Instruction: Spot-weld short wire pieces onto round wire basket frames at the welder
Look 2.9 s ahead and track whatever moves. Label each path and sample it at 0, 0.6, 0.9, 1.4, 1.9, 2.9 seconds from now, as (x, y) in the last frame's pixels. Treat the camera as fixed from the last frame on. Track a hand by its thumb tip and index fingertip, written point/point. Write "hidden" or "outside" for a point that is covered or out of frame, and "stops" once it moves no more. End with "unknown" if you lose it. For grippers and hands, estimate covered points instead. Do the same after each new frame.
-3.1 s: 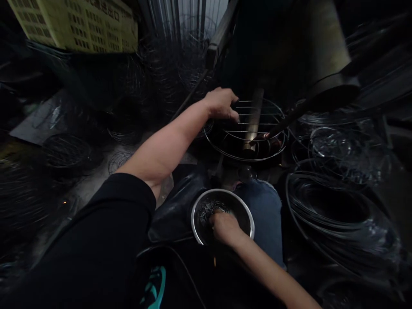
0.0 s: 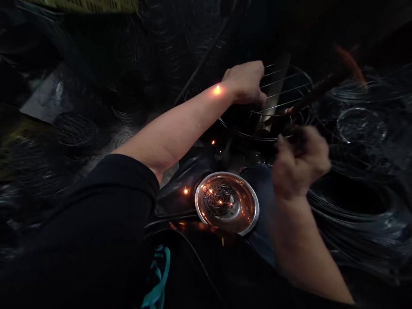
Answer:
round wire basket frame: (267, 105) (258, 106) (261, 100) (267, 95) (267, 94) (269, 97)
short wire piece: hidden hidden (278, 133) (277, 121) stops
left hand: (262, 105)/(260, 92) (258, 108)/(255, 88) (264, 105)/(254, 88) (268, 102)/(260, 85) stops
right hand: (272, 143)/(273, 137) (220, 187)/(210, 183) (283, 138)/(274, 135) (283, 125)/(279, 125) stops

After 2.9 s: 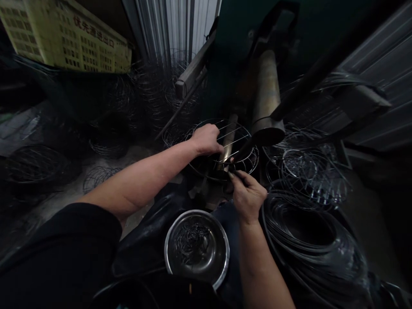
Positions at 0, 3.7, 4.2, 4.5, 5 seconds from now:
round wire basket frame: (223, 149) (208, 167) (214, 165) (215, 169) (221, 169)
steel bowl of short wire pieces: (197, 250) (336, 260) hidden hidden hidden
left hand: (223, 151)/(215, 145) (210, 182)/(202, 166) (213, 179)/(205, 164) (214, 182)/(206, 164) (218, 181)/(211, 163)
right hand: (232, 174)/(232, 172) (345, 285)/(352, 295) unknown

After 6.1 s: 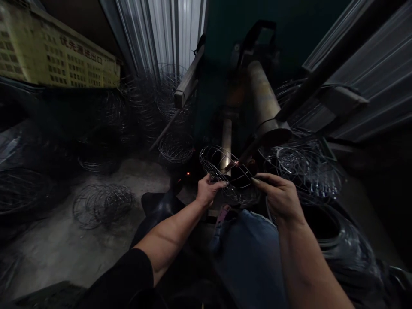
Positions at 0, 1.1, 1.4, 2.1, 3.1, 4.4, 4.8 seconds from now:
left hand: (228, 184)/(222, 175) (224, 178)/(222, 181) (223, 176)/(221, 179) (220, 188)/(222, 171) (225, 192)/(218, 173) (228, 194)/(220, 173) (226, 192)/(219, 173)
right hand: (252, 179)/(254, 176) (251, 183)/(253, 176) (250, 183)/(252, 178) (253, 196)/(254, 190) (246, 177)/(248, 172) (255, 186)/(256, 181) (254, 192)/(253, 185)

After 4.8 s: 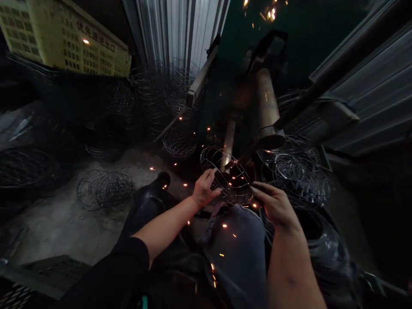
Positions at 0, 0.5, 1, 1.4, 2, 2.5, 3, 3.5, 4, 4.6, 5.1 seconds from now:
left hand: (222, 188)/(218, 170) (224, 191)/(219, 169) (225, 187)/(215, 167) (226, 187)/(216, 167) (225, 185)/(216, 168) (227, 183)/(221, 171) (226, 182)/(221, 177) (224, 179)/(219, 179) (221, 174)/(218, 178) (226, 196)/(232, 184) (225, 193)/(229, 179)
right hand: (248, 189)/(248, 184) (250, 193)/(253, 189) (242, 173)/(245, 170) (242, 173)/(246, 170) (247, 176)/(247, 175) (249, 181)/(250, 178) (253, 187)/(251, 183) (254, 186)/(253, 181) (247, 171)/(248, 171) (254, 193)/(256, 189) (254, 189)/(255, 185)

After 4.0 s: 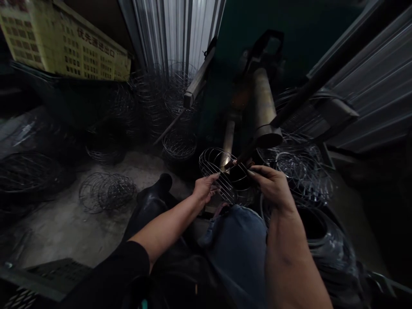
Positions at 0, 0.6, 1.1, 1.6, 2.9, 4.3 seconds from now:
left hand: (220, 174)/(218, 178) (226, 196)/(232, 184) (226, 193)/(229, 179) (228, 191)/(223, 172) (229, 193)/(216, 169) (226, 185)/(213, 166)
right hand: (246, 170)/(248, 170) (254, 193)/(256, 188) (253, 188)/(255, 184) (238, 165)/(239, 164) (242, 180)/(244, 178) (247, 187)/(251, 181)

